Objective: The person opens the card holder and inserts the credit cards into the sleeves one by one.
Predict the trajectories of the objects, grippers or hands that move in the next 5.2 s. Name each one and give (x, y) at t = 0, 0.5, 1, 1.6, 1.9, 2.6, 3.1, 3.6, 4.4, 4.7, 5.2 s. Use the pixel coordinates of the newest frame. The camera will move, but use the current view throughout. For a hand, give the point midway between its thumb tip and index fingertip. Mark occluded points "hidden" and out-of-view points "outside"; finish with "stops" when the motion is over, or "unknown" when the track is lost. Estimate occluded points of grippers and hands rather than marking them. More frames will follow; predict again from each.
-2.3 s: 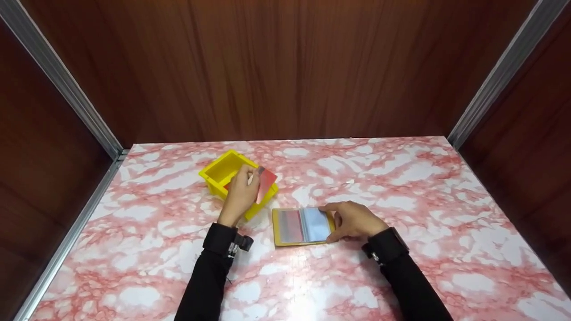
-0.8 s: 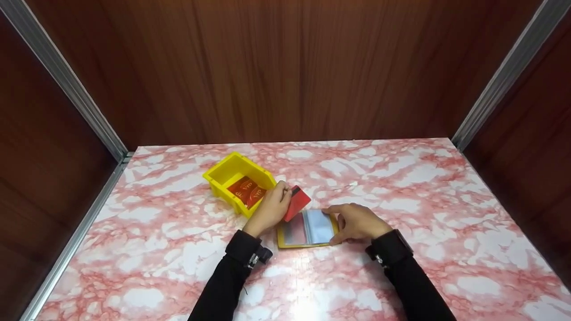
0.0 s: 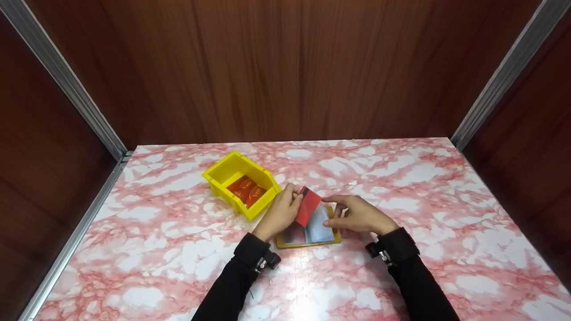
red VIP card: (308, 206) (313, 207) (319, 211) (330, 204) (331, 204) (332, 198) (320, 188) (329, 188) (324, 196) (321, 200) (315, 207)
left hand: (307, 193) (313, 195) (323, 203) (302, 225) stops
right hand: (326, 208) (329, 187) (332, 193) (342, 187) (343, 186) (339, 179) (332, 184) (340, 176) (333, 182) (330, 188) (321, 199)

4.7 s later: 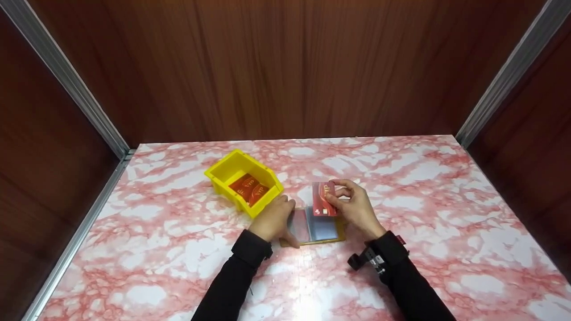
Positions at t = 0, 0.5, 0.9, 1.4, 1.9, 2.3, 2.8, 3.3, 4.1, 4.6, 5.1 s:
red VIP card: (324, 199) (318, 206) (311, 218) (318, 220) (317, 221) (315, 222) (313, 222) (310, 222) stops
right hand: (333, 187) (324, 198) (320, 212) (327, 214) (327, 216) (325, 217) (323, 217) (319, 217) (320, 215) (317, 217) (316, 219)

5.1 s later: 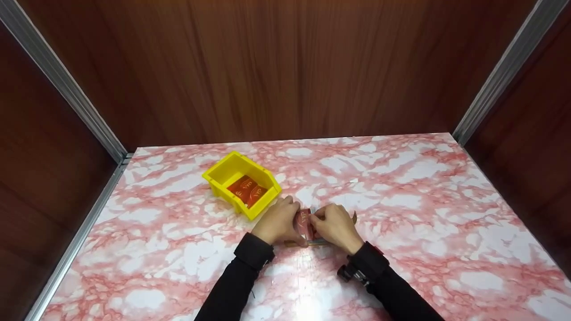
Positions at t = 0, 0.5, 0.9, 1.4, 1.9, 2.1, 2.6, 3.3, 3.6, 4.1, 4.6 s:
left hand: (309, 225) (308, 225) (308, 225) (308, 225) (309, 225) (309, 225) (309, 225) (309, 226) (309, 226) (308, 226) (275, 177)
right hand: (315, 219) (314, 216) (314, 215) (311, 214) (311, 216) (311, 217) (312, 217) (320, 218) (329, 220) (337, 220) (337, 220)

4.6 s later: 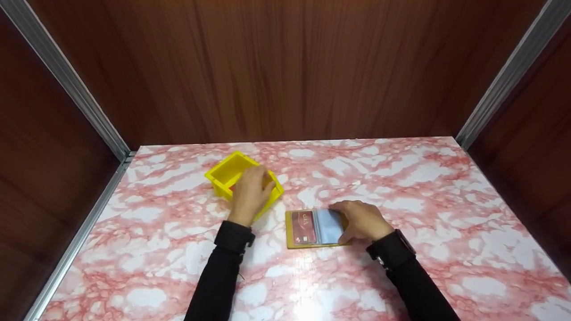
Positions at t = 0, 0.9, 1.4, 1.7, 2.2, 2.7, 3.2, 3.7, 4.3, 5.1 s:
red VIP card: (256, 196) (257, 201) (256, 194) (256, 187) (253, 178) (265, 179) (270, 184) (272, 184) (271, 171) (287, 198)
left hand: (277, 178) (260, 198) (264, 186) (260, 177) (257, 169) (264, 165) (277, 173) (281, 181) (275, 164) (288, 189)

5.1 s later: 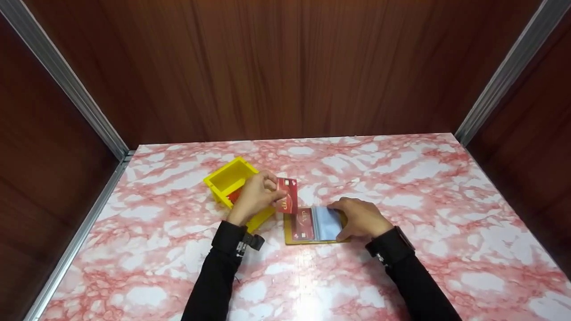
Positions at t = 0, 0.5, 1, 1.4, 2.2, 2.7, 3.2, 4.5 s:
red VIP card: (286, 195) (302, 214) (307, 221) (308, 221) (320, 222) (323, 223) (325, 223) (328, 224)
left hand: (287, 186) (303, 202) (308, 209) (309, 209) (318, 212) (319, 214) (322, 220) (317, 221)

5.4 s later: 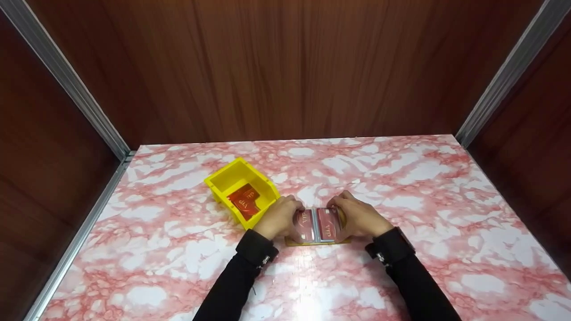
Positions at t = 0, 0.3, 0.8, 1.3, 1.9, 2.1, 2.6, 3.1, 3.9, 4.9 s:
red VIP card: (328, 225) (324, 224) (322, 217) (305, 222) hidden hidden hidden hidden hidden hidden
left hand: (308, 224) (308, 224) (308, 223) (309, 217) (308, 225) (308, 225) (306, 226) (310, 216) (255, 201) (262, 203)
right hand: (337, 223) (329, 216) (328, 197) (318, 202) (314, 217) (318, 220) (331, 222) stops

